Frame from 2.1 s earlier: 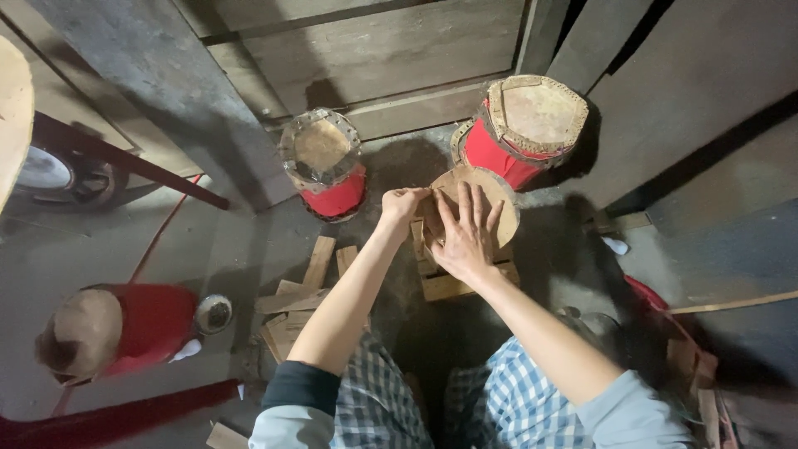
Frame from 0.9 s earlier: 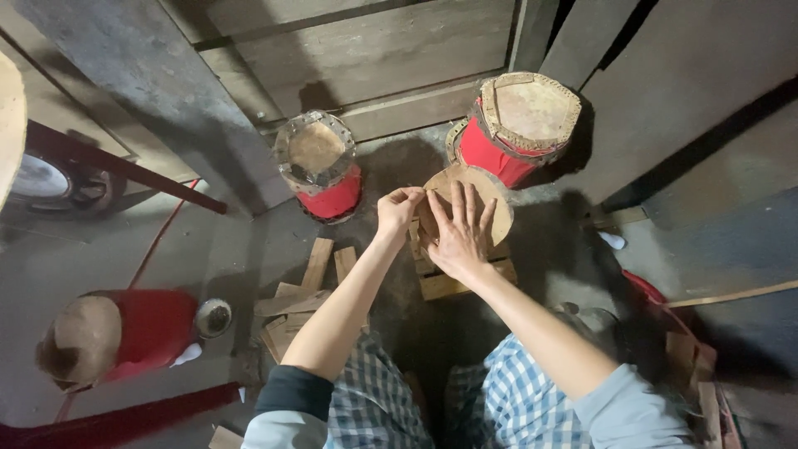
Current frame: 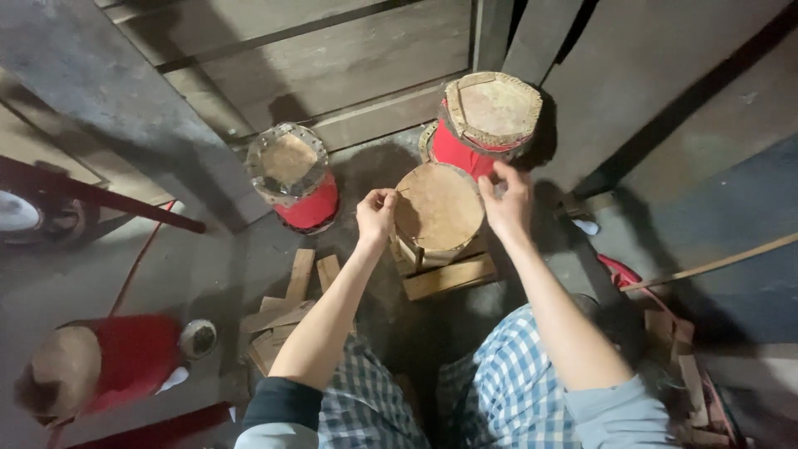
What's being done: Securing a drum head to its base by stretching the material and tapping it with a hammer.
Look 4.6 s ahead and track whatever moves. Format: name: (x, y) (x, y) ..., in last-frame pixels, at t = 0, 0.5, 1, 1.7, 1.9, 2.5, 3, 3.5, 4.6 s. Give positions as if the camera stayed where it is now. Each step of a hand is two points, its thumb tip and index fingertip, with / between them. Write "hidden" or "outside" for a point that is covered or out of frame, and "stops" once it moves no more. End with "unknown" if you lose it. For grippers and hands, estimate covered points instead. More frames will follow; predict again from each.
left hand: (393, 194)/(394, 194) (392, 194)/(393, 195) (394, 194)/(395, 194) (395, 196)/(396, 196) (396, 196)/(396, 196) (396, 197)/(397, 198) (398, 197)/(392, 191) (487, 255)/(473, 202) (481, 233)/(476, 189)
right hand: (477, 181)/(493, 166) (477, 192)/(481, 188) stops

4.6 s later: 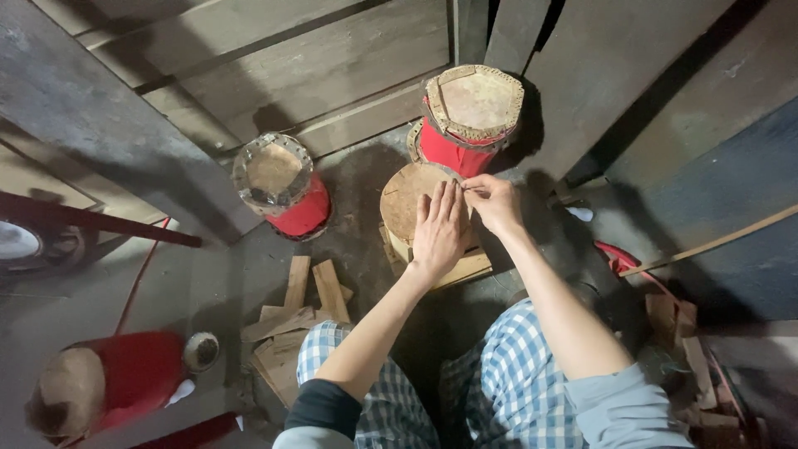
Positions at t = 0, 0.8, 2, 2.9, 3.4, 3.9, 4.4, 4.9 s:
claw hammer with wooden handle: hidden hidden hidden hidden (520, 191) (503, 188) (506, 178) (501, 184)
right hand: (465, 195)/(462, 183) (466, 194)/(461, 186) (544, 366)/(544, 313) (548, 336)/(559, 336) (527, 217)/(524, 200) (512, 208)/(510, 196) (511, 205)/(514, 186) (504, 213)/(502, 194)

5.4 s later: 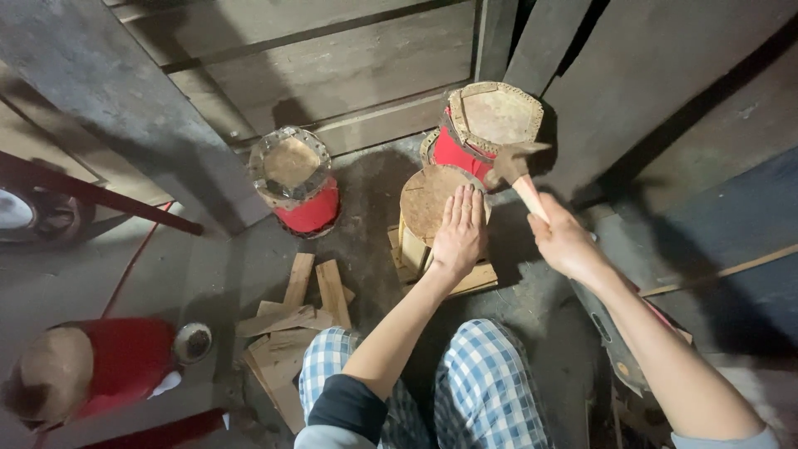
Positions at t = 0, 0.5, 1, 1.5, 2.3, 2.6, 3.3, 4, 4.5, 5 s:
claw hammer with wooden handle: (527, 193) (521, 199) (524, 194) (517, 202) (509, 207) (518, 203) (526, 192) (521, 197) (517, 201) (513, 205)
right hand: (534, 218)/(532, 202) (528, 223)/(525, 207) (533, 219)/(528, 207) (520, 226)/(520, 208) (515, 232)/(514, 214) (520, 224)/(522, 210) (528, 220)/(528, 206) (528, 221)/(527, 206) (524, 226)/(523, 205) (523, 232)/(522, 212)

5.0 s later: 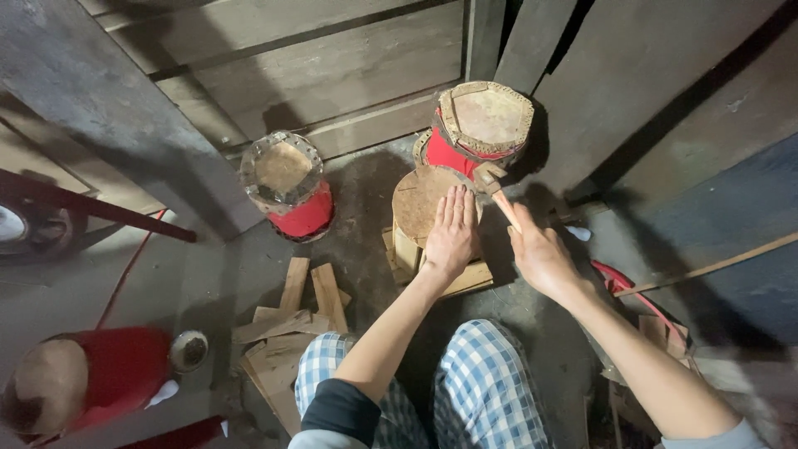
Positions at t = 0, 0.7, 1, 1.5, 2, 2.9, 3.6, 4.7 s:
claw hammer with wooden handle: (504, 205) (521, 208) (524, 206) (515, 205) (511, 204) (527, 202) (513, 202) (509, 204)
left hand: (474, 231)/(468, 192) (486, 230)/(468, 189) (482, 215)/(471, 188) stops
right hand: (514, 232)/(513, 211) (523, 234)/(524, 216) (526, 234)/(525, 217) (518, 230)/(516, 219) (517, 228)/(514, 215) (529, 231)/(529, 216) (520, 228)/(516, 218) (514, 229)/(518, 215)

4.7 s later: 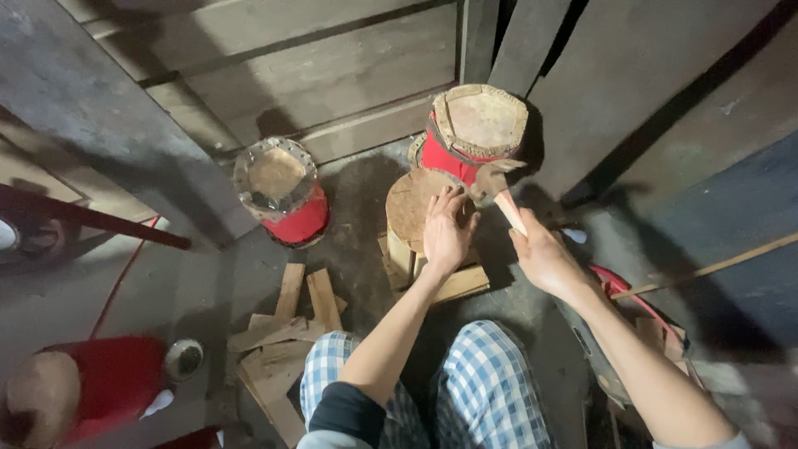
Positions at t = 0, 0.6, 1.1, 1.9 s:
claw hammer with wooden handle: (507, 207) (548, 345) hidden hidden
left hand: (480, 217)/(470, 197) (486, 230)/(473, 198) (373, 201)/(354, 192) (413, 215)/(382, 225)
right hand: (513, 233)/(517, 219) (550, 368)/(557, 363) (582, 279)/(586, 263) (462, 162)/(456, 175)

